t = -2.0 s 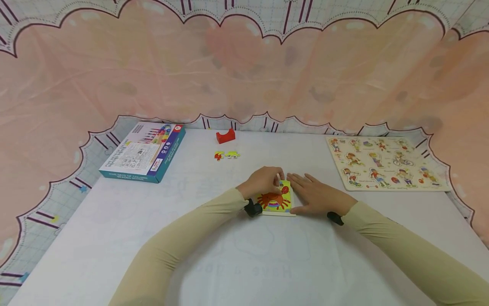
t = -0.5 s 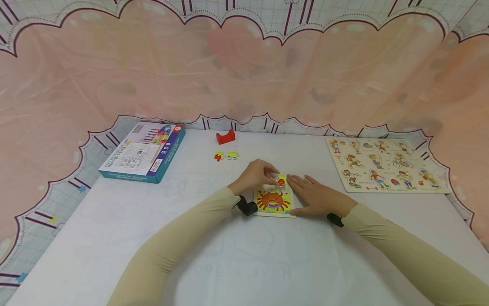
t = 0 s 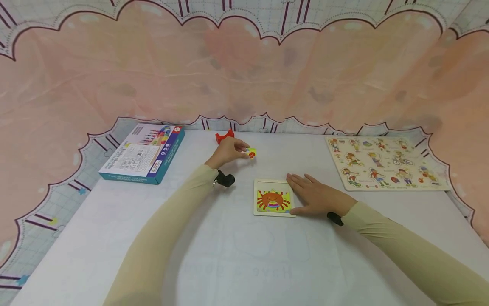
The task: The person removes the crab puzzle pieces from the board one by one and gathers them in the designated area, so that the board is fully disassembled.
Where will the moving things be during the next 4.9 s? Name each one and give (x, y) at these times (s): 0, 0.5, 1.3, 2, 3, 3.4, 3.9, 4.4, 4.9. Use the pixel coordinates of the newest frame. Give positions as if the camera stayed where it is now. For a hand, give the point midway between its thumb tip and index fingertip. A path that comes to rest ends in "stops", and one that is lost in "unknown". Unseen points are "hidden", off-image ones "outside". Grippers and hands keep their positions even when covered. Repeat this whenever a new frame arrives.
left hand: (245, 153) (239, 154) (237, 155) (236, 155) (237, 156) (237, 156) (238, 156) (233, 154) (231, 161)

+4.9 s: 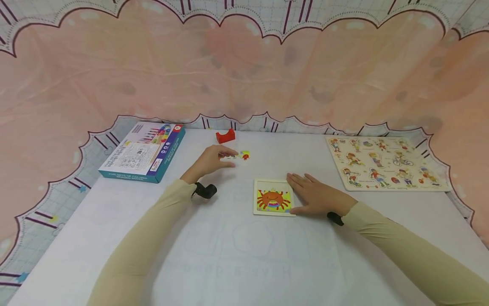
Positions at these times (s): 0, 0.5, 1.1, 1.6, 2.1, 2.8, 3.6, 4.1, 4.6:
yellow puzzle piece with crab's left side: (263, 195) (263, 195) (263, 195) (262, 194) (262, 194) (262, 194) (237, 176) (218, 162) (218, 165)
left hand: (232, 161) (255, 192) (255, 197) (256, 196) (256, 196) (256, 196) (230, 177) (210, 165) (210, 165)

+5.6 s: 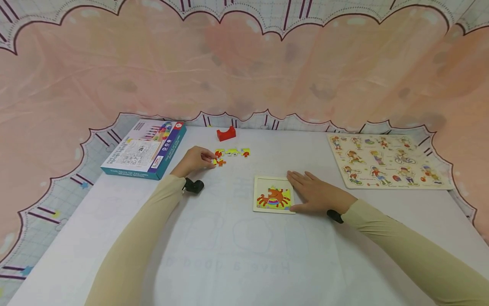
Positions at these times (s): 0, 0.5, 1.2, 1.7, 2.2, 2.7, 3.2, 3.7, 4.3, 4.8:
left hand: (211, 162) (210, 162) (210, 162) (238, 169) (265, 191) (269, 192) stops

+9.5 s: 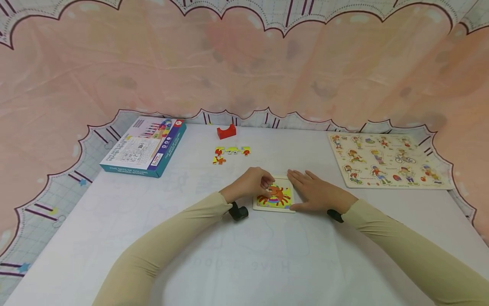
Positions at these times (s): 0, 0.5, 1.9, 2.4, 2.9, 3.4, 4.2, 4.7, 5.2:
orange puzzle piece with crab's face: (274, 190) (274, 190) (242, 161) (233, 160) stops
left hand: (268, 190) (268, 190) (235, 164) (225, 160) (225, 160) (225, 160) (246, 164) (273, 192) (277, 193)

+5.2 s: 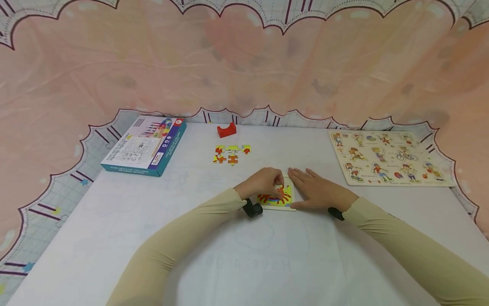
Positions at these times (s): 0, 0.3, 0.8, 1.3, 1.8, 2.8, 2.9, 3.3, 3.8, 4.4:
yellow puzzle piece with crab's right side: (285, 191) (285, 191) (285, 191) (285, 191) (285, 191) (284, 190) (284, 190) (277, 180) (248, 157) (245, 159)
left hand: (277, 192) (277, 192) (279, 192) (279, 192) (278, 192) (278, 191) (278, 190) (269, 179) (242, 158) (239, 160)

